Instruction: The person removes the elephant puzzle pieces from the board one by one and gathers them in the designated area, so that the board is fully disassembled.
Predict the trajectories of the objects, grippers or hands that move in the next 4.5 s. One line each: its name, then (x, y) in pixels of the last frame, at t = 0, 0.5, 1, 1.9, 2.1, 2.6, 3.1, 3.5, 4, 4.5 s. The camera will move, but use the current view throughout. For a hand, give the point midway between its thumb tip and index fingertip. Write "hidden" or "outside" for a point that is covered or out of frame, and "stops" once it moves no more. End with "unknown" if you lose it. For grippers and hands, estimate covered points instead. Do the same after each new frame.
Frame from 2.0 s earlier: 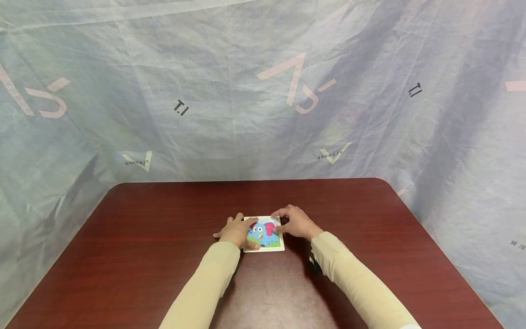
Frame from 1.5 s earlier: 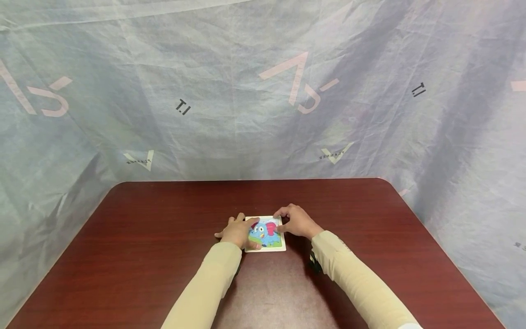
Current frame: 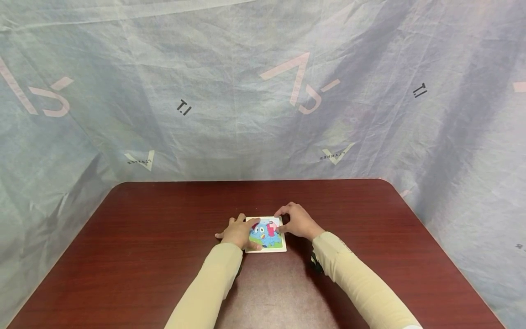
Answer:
white and pink corner puzzle piece: (276, 223) (276, 223) (276, 223) (278, 219) (281, 218) (289, 219) (291, 221) stops
right hand: (279, 225) (280, 225) (281, 226) (284, 220) (287, 220) (295, 220) stops

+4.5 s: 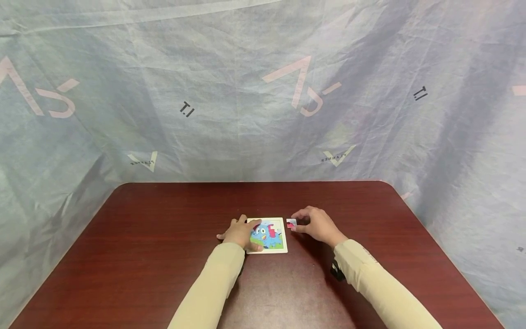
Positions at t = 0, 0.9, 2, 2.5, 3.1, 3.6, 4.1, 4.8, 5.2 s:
right hand: (296, 224) (287, 228) (281, 234) (281, 235) (283, 234) (284, 235) (284, 235) (282, 233) (280, 232)

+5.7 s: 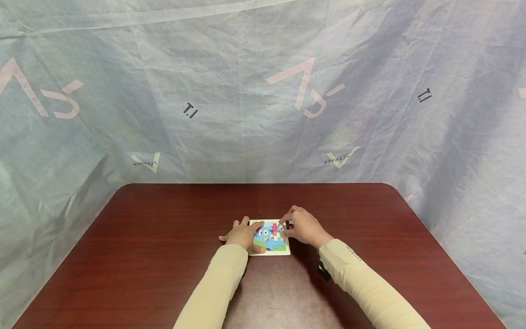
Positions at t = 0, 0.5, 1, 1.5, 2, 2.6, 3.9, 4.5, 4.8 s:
pink and blue edge puzzle piece: (279, 228) (283, 223) (292, 222) (299, 221) (306, 222) (310, 223) stops
right hand: (283, 230) (288, 226) (297, 224) (305, 223) (313, 223) (316, 226) (316, 226) (310, 228) (305, 230)

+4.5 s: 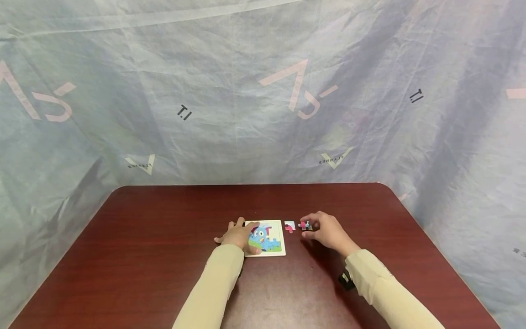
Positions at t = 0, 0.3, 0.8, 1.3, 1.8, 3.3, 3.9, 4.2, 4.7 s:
right hand: (305, 228) (301, 231) (291, 237) (284, 240) stops

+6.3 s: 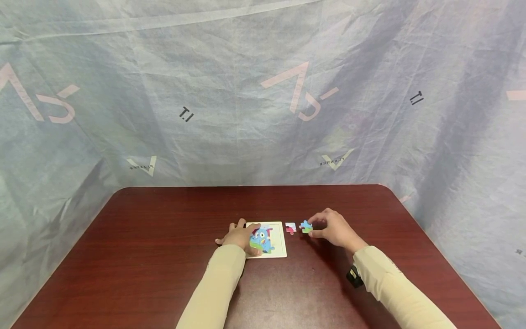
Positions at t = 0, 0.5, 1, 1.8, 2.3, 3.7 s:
blue and green corner puzzle piece: (307, 227) (318, 227) (324, 226) (322, 227) (322, 226) hidden
right hand: (312, 230) (323, 229) (328, 229) (327, 230) (324, 224) (295, 229)

